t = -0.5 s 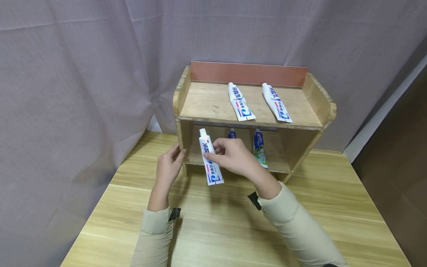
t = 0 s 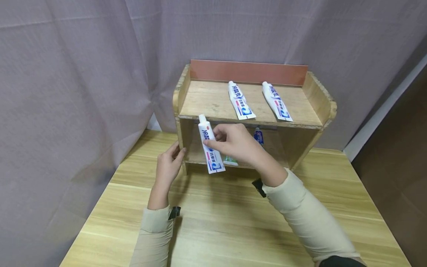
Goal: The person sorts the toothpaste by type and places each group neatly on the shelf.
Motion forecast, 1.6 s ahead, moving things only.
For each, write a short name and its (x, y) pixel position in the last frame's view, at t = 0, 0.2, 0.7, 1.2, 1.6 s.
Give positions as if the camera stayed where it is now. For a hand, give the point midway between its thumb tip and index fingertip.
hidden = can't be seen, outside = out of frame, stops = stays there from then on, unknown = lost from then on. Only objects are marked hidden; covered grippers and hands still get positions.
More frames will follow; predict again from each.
white toothpaste tube: (210, 145) (211, 137) (211, 126) (209, 114) (208, 105)
right hand: (215, 141) (216, 134) (215, 123) (214, 110) (213, 102)

